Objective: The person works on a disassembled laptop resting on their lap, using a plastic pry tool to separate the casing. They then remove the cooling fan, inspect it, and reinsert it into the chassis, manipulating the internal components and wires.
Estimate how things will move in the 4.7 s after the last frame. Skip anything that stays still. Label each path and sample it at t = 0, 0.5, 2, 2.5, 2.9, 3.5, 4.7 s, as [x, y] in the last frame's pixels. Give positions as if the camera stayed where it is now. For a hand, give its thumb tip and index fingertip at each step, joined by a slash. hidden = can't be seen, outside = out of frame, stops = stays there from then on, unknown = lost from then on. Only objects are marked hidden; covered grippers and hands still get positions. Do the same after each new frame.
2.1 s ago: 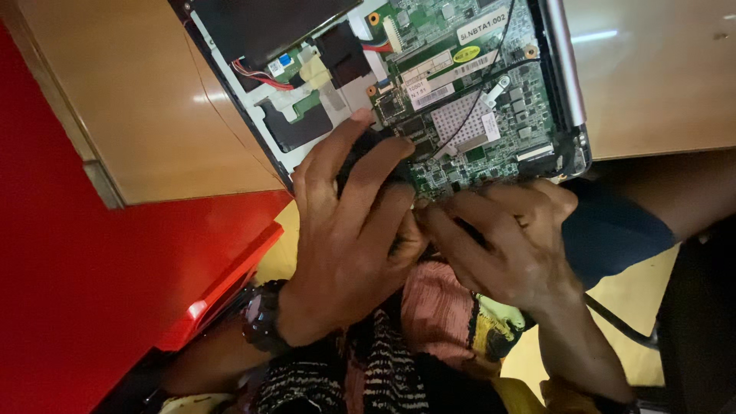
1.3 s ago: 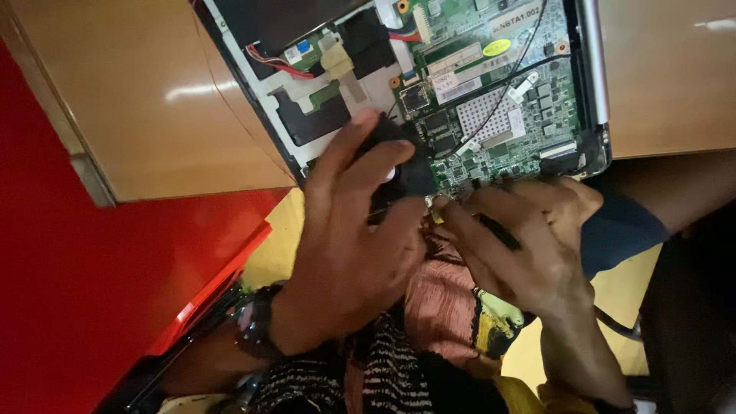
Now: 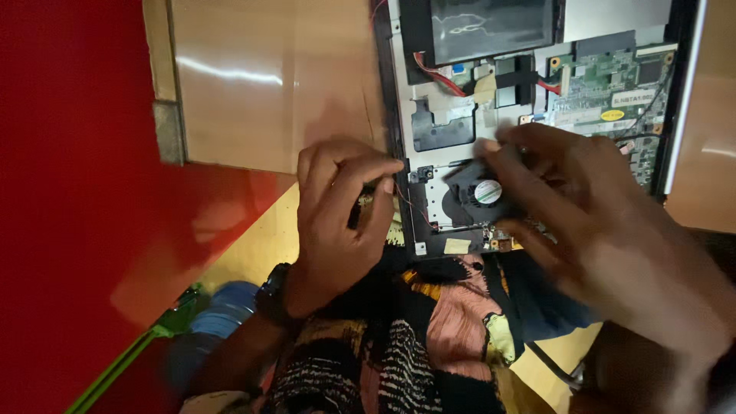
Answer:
black laptop cooling fan: [484, 191] [484, 192] [455, 193] [451, 195] [451, 193] [461, 191] [465, 194]
left hand: [383, 172]/[398, 164] [369, 178]/[395, 162] [374, 171]/[392, 161] [380, 171]/[400, 165] [409, 179]/[415, 163] [428, 171]/[429, 160] [433, 171]/[435, 167]
right hand: [511, 227]/[487, 143] [500, 237]/[491, 144] [464, 235]/[468, 152] [469, 234]/[465, 155] [470, 229]/[468, 154] [516, 207]/[506, 157] [499, 209]/[499, 162]

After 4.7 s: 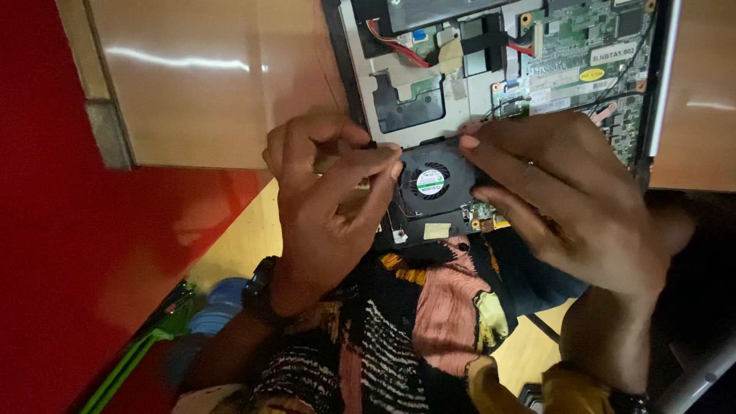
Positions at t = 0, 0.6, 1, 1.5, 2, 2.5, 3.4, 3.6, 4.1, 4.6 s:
black laptop cooling fan: [434, 179] [435, 181] [439, 177] [442, 181] [451, 163] [454, 170] [443, 181] [439, 184] [434, 189] [440, 187]
left hand: [398, 157]/[399, 152] [400, 159]/[398, 149] [401, 157]/[398, 149] [397, 160]/[400, 152] [405, 166]/[399, 165] [414, 190]/[406, 189] [390, 205]/[393, 199] [393, 206]/[394, 200] [405, 216]/[391, 203] [415, 216]/[395, 211]
right hand: [471, 193]/[465, 142] [486, 163]/[470, 146] [459, 213]/[471, 145] [469, 204]/[474, 152] [522, 162]/[490, 130] [491, 179]/[492, 142] [470, 214]/[474, 153] [465, 217]/[475, 159] [460, 216]/[463, 157] [504, 207]/[528, 165]

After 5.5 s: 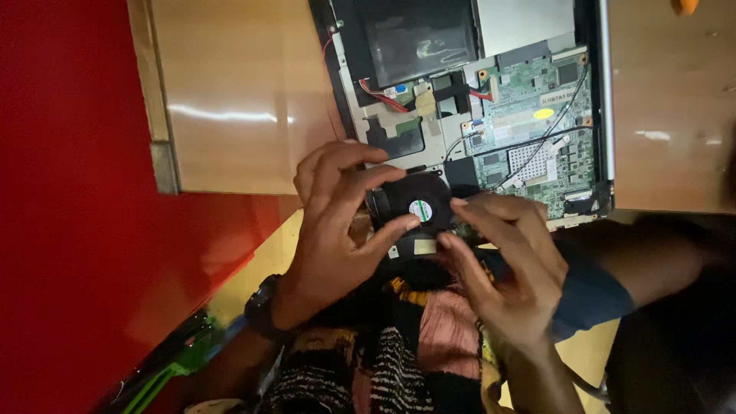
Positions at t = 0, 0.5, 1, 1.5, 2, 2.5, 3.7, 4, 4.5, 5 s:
black laptop cooling fan: [414, 207] [426, 208] [425, 204] [416, 202] [414, 198] [417, 197] [437, 216] [416, 228] [419, 211] [421, 213]
left hand: [421, 216]/[402, 174] [413, 198]/[421, 170] [401, 197]/[406, 167] [390, 184]/[390, 176] [379, 183]/[388, 163] [362, 183]/[366, 166] [381, 289]/[361, 194] [406, 272]/[404, 182] [421, 238]/[421, 181] [421, 246]/[425, 192]
right hand: [445, 235]/[460, 202] [445, 252]/[458, 225] [441, 250]/[451, 198] [440, 241]/[434, 169] [439, 238]/[430, 162] [448, 231]/[433, 160] [462, 246]/[488, 180] [485, 261]/[493, 231] [514, 237]/[511, 226] [489, 241]/[481, 228]

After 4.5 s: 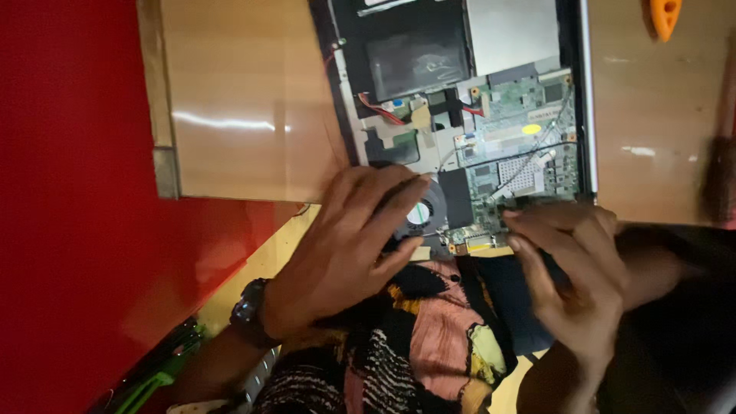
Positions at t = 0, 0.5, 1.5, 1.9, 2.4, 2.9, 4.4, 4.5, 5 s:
black laptop cooling fan: [422, 210] [423, 213] [424, 210] [430, 208] [445, 211] [461, 215] [443, 212] [445, 210] hidden
left hand: [423, 237]/[424, 182] [423, 245]/[427, 193] [467, 225]/[464, 229] [475, 228]/[467, 228] [480, 221]/[475, 225] [484, 239]/[485, 235] [473, 228]/[472, 235] [477, 226]/[471, 237] [476, 226]/[476, 227]
right hand: [511, 235]/[509, 225] [487, 240]/[480, 228] [509, 238]/[501, 236] [507, 238]/[493, 235] [527, 236]/[527, 240] [555, 260]/[553, 253] [517, 247]/[503, 242] [511, 248]/[500, 242] [582, 235]/[573, 233]

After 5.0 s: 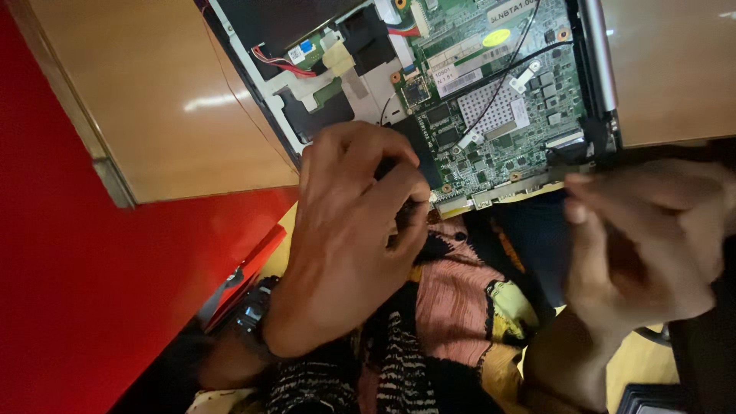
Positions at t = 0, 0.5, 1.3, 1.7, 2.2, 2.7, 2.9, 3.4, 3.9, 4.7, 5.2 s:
black laptop cooling fan: hidden hidden [416, 197] [403, 204] [380, 177] [375, 174] [372, 173] [371, 176] [370, 176] [375, 174] [388, 189]
left hand: [426, 195]/[418, 201] [416, 187]/[415, 198] [430, 208]/[426, 207] [436, 200]/[430, 204] [431, 200]/[424, 195] [412, 199]/[414, 203] [409, 197]/[413, 199] [419, 195]/[420, 198] [421, 195]/[420, 193] [420, 190]/[418, 191] [424, 187]/[423, 189]
right hand: [576, 185]/[567, 182] [585, 184]/[571, 167] [507, 218]/[507, 207] [458, 208]/[452, 209] [456, 233]/[437, 217] [485, 215]/[469, 202] [515, 215]/[502, 196] [532, 194]/[515, 190] [490, 210]/[482, 198] [492, 220]/[492, 193] [487, 215]/[487, 187]

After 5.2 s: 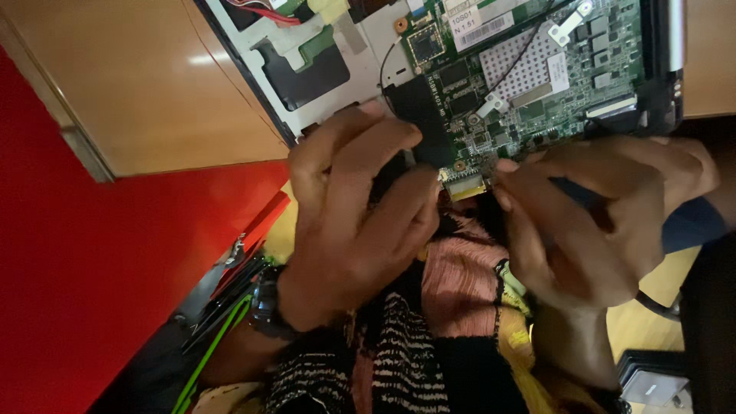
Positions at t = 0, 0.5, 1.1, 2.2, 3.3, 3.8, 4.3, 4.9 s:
black laptop cooling fan: [386, 173] [390, 180] [368, 173] [361, 164] [377, 167] [358, 162] [356, 160] [333, 147]
left hand: [430, 170]/[428, 173] [437, 176]/[431, 168] [445, 195]/[444, 168] [432, 184]/[450, 167] [355, 139]/[356, 143] [346, 185]/[316, 123] [364, 208]/[330, 130] [358, 182]/[325, 163]
right hand: [503, 203]/[505, 169] [510, 204]/[502, 174] [509, 204]/[494, 182] [658, 147]/[640, 124] [652, 143]/[675, 64] [658, 151]/[680, 62] [569, 187]/[657, 89] [410, 176]/[385, 141]

